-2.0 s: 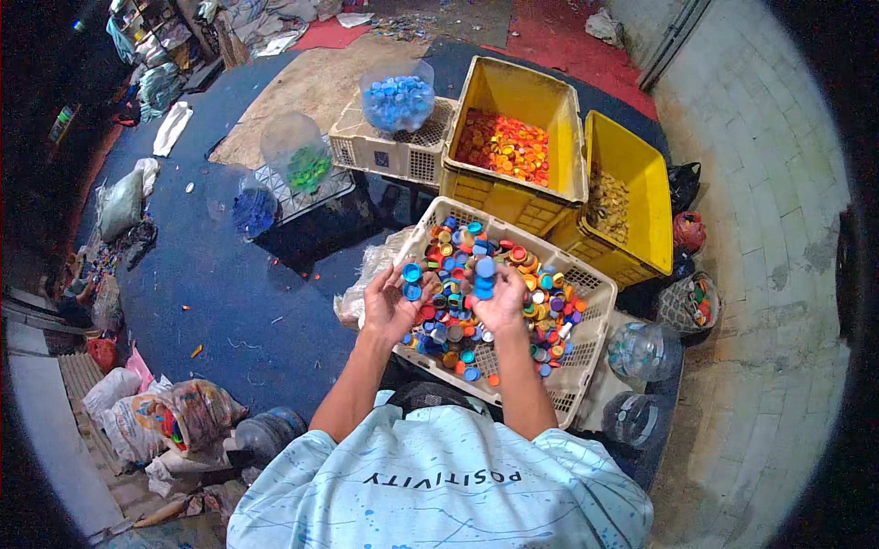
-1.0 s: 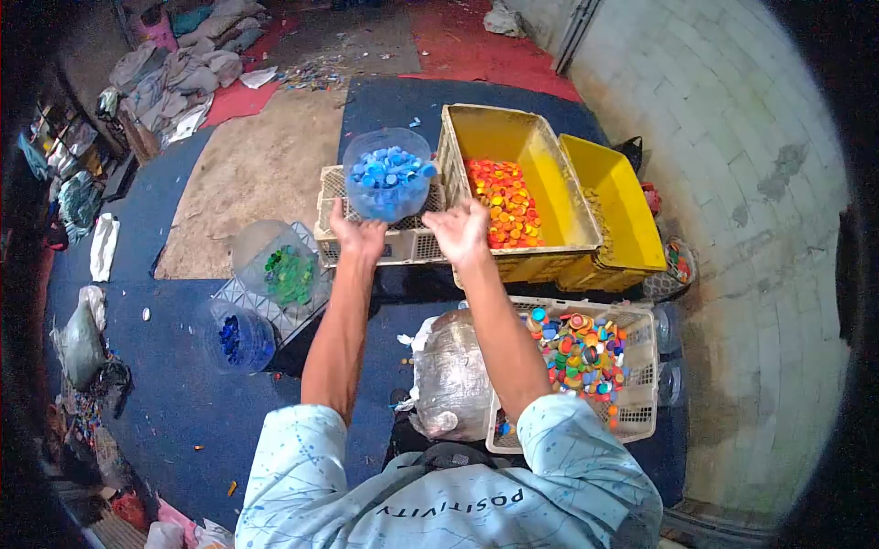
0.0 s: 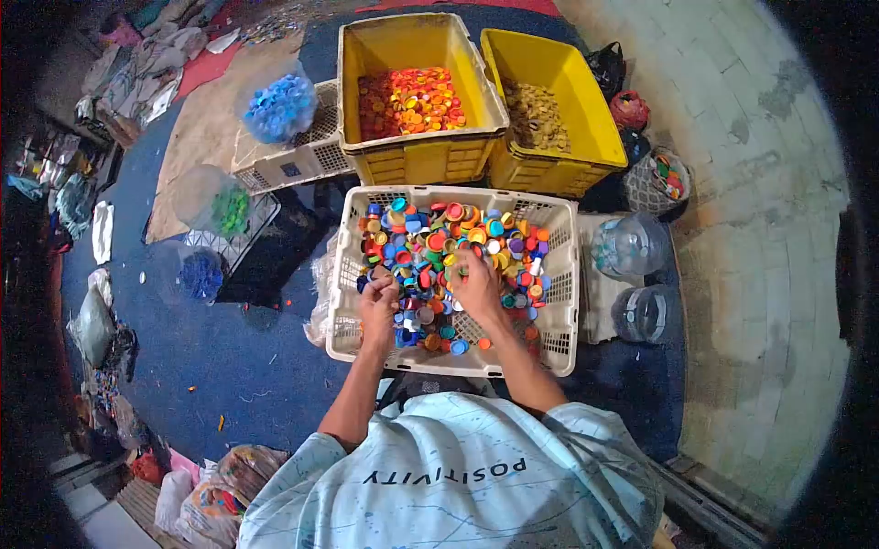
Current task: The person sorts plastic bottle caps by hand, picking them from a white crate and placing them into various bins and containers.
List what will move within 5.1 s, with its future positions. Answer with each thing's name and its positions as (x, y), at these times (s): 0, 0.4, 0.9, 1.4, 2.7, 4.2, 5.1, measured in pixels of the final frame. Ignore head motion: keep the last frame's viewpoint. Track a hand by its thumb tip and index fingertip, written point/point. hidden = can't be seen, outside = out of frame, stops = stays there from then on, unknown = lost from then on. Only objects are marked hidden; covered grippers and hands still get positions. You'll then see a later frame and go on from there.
bunch of gold bottle caps: hidden (383, 282) (391, 281) (393, 285) (404, 260) hidden (435, 305)
left hand: (394, 285)/(390, 281) (397, 285)/(392, 282) (399, 277)/(396, 278) (397, 281)/(396, 280) (424, 258)/(397, 251) (444, 314)/(429, 289) (432, 302)/(437, 299)
right hand: (453, 273)/(459, 253) (439, 247)/(436, 222) (437, 245)/(441, 227) (441, 241)/(443, 225) (455, 253)/(459, 236) (503, 286)/(505, 270) (488, 278)/(485, 257)

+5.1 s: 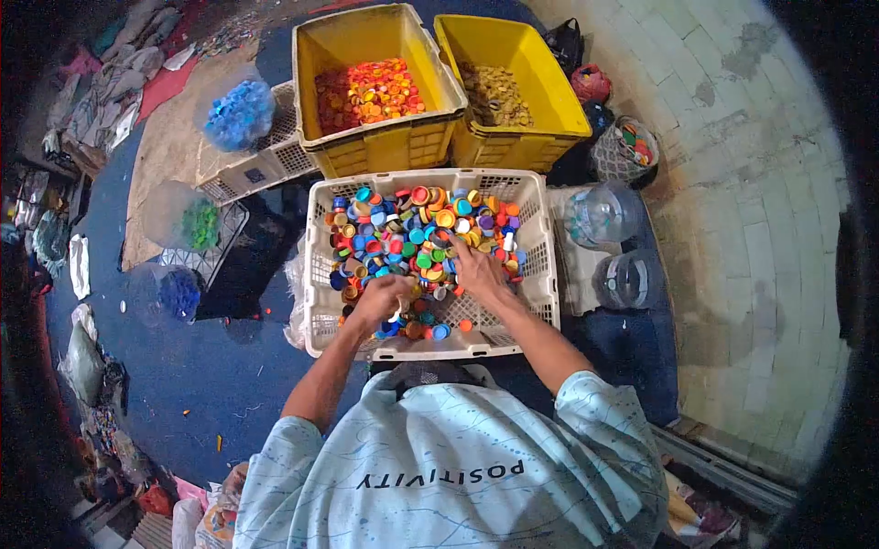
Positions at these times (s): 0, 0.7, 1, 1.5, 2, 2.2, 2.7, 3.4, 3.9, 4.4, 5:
bunch of gold bottle caps: (409, 291) (388, 285) (421, 271) (515, 63) hidden hidden hidden hidden hidden hidden hidden
bunch of gold bottle caps: hidden (467, 256) (473, 281) (555, 72) hidden hidden hidden hidden hidden hidden hidden
dark blue bottle cap: hidden hidden hidden hidden hidden hidden (412, 253) (430, 279) (430, 285) hidden hidden
left hand: (406, 288)/(411, 285) (372, 270)/(393, 272) (403, 250)/(425, 252) (463, 43)/(498, 75) (384, 233)/(389, 238) (387, 269)/(390, 269) (396, 251)/(405, 251) (392, 267)/(386, 255) (414, 285)/(408, 253) (363, 271)/(368, 268) (368, 257)/(364, 265)
right hand: (460, 257)/(455, 236) (472, 251)/(467, 239) (487, 265)/(474, 265) (595, 110)/(575, 102) (456, 250)/(462, 237) (440, 253)/(450, 239) (418, 270)/(426, 261) (436, 263)/(420, 250) (432, 260)/(418, 258) (421, 250)/(429, 230) (393, 247)/(400, 223)

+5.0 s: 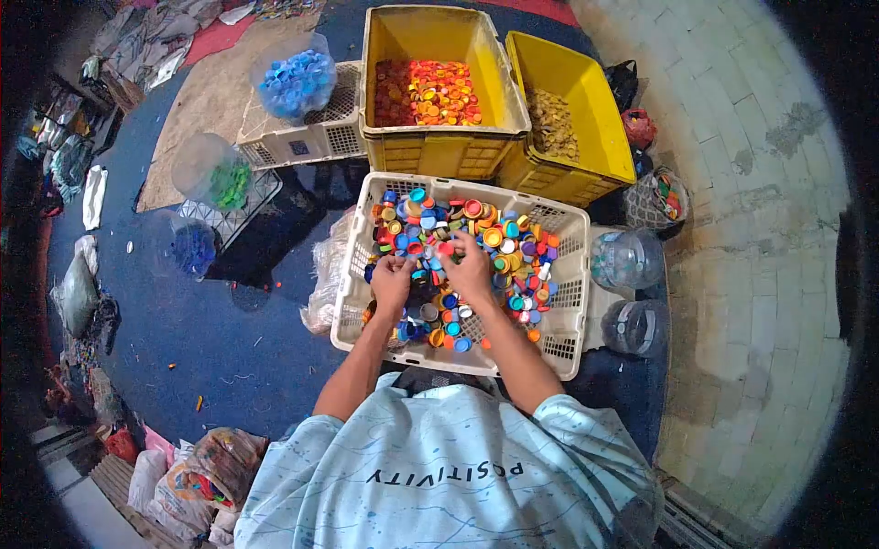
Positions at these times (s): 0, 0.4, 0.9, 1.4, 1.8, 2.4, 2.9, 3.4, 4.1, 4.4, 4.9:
bunch of red bottle caps: hidden hidden hidden hidden hidden (415, 261) (443, 92) hidden hidden hidden hidden
bunch of red bottle caps: (448, 250) (478, 293) (475, 247) (473, 208) (476, 232) (480, 274) (495, 90) hidden hidden hidden hidden
bunch of dark blue bottle caps: hidden hidden hidden hidden hidden hidden hidden hidden hidden (481, 225) (501, 286)
left hand: (412, 258)/(405, 265) (426, 245)/(399, 249) (416, 243)/(402, 246) (409, 255)/(396, 256) (416, 248)/(402, 251) (413, 247)/(416, 245) (396, 60)/(435, 71) (400, 213)/(397, 214) (408, 237)/(401, 238) (426, 221)/(404, 218) (439, 216)/(415, 205)
right hand: (441, 254)/(452, 233) (489, 267)/(475, 264) (477, 232)/(489, 224) (465, 211)/(480, 196) (480, 221)/(492, 215) (495, 259)/(478, 250) (535, 100)/(501, 88) (464, 232)/(469, 225) (443, 217)/(455, 200) (484, 229)/(490, 219) (506, 267)/(502, 261)

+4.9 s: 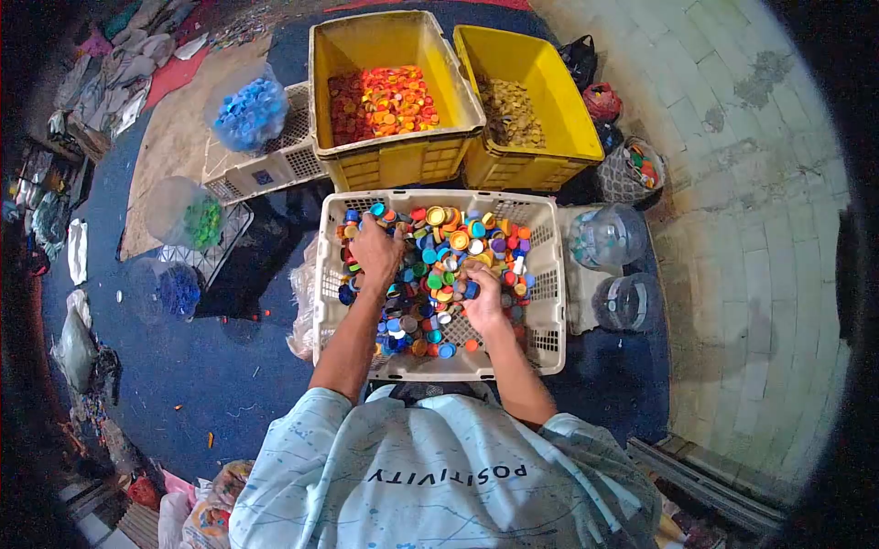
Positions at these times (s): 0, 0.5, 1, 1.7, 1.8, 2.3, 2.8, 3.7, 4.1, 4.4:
red-orange bottle cap: hidden hidden hidden hidden hidden hidden (483, 288) (451, 286) (435, 294) (432, 294)
left hand: (400, 229)/(374, 222) (403, 231)/(372, 226) (385, 242)/(375, 239) (386, 271)/(390, 273) (393, 274)/(394, 272) (435, 267)/(422, 252) (446, 255)/(434, 243) (411, 277)/(421, 284) (418, 286)/(432, 286) (415, 282)/(432, 287)
right hand: (473, 271)/(468, 264) (454, 271)/(451, 265) (443, 256)/(447, 240) (436, 252)/(429, 223) (436, 253)/(430, 223) (472, 288)/(482, 258) (476, 299)/(495, 271) (440, 297)/(455, 272) (431, 314)/(443, 289) (432, 314)/(435, 288)

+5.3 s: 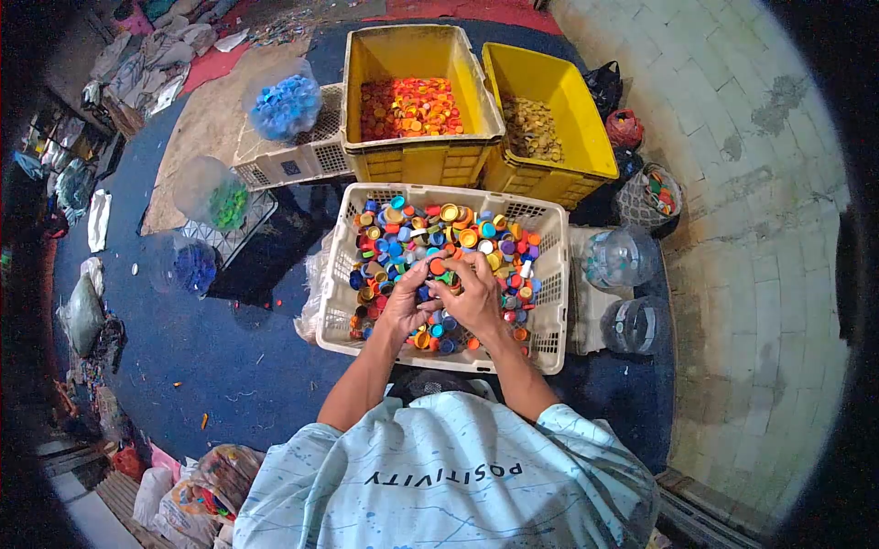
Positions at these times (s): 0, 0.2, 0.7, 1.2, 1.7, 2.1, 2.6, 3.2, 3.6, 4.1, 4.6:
bunch of dark blue bottle caps: (423, 292) (422, 293) (422, 292) (422, 292) (422, 291) (410, 294) (304, 325) (176, 367) (153, 327) (138, 275) hidden
bunch of dark blue bottle caps: hidden hidden hidden (469, 289) (461, 281) (454, 275) (349, 310) (180, 346) (146, 305) (146, 264) hidden
left hand: (423, 264)/(441, 255) (419, 269)/(438, 252) (435, 271)/(436, 250) (440, 264)/(424, 248) (423, 258)/(433, 265) (402, 275)/(413, 261) (290, 327)/(292, 298) (162, 365)/(161, 351) (141, 323)/(142, 315) (122, 286)/(145, 284) (153, 293)/(164, 295)
right hand: (433, 286)/(448, 265) (436, 285)/(444, 259) (434, 289)/(446, 267) (456, 283)/(470, 269) (432, 286)/(442, 258) (446, 273)/(445, 257) (352, 298)/(339, 287) (174, 338)/(173, 334) (143, 298)/(143, 298) (149, 250)/(152, 250) (171, 307)/(179, 299)

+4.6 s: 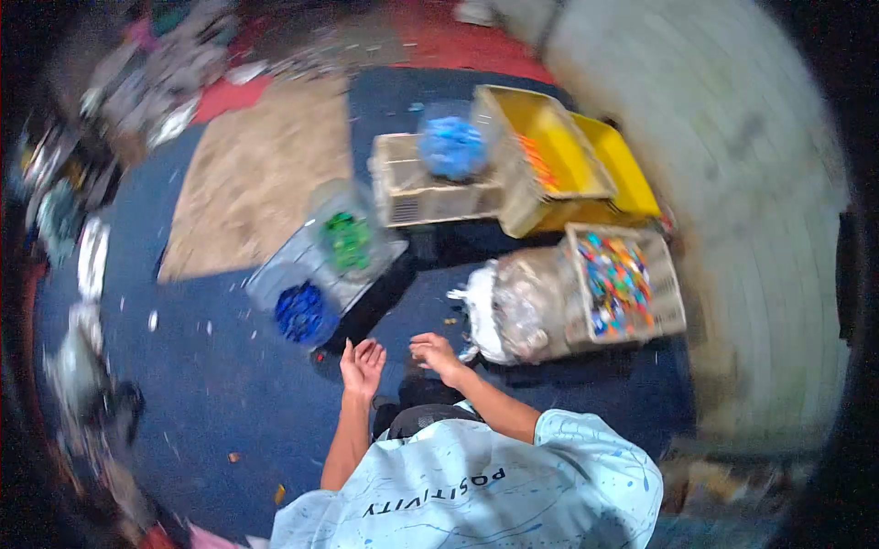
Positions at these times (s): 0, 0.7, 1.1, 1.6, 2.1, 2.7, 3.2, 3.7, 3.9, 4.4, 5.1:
orange bottle cap: hidden hidden hidden hidden (649, 263) (655, 271) (649, 276) (646, 276) (644, 279) (641, 283) hidden
small yellow bottle cap: hidden hidden hidden hidden hidden (656, 271) (649, 276) (646, 278) (645, 278) (653, 276) (671, 290)
left hand: (346, 341)/(369, 341) (609, 337)/(606, 338) (634, 310)/(630, 310) (639, 282)/(634, 283) (643, 265)/(638, 265) (649, 268)/(648, 266) (642, 273)/(644, 272) (646, 277)/(642, 273) (648, 279)/(642, 274) (643, 281)/(636, 274) (627, 253)/(623, 237)
right hand: (414, 350)/(412, 340) (633, 369)/(634, 362) (657, 304)/(661, 297) (631, 266)/(638, 255) (648, 270)/(651, 253) (657, 278)/(665, 260) (653, 281)/(653, 266) (650, 282)/(647, 271) (648, 284)/(645, 270) (659, 273)/(651, 266) (671, 276)/(669, 279)

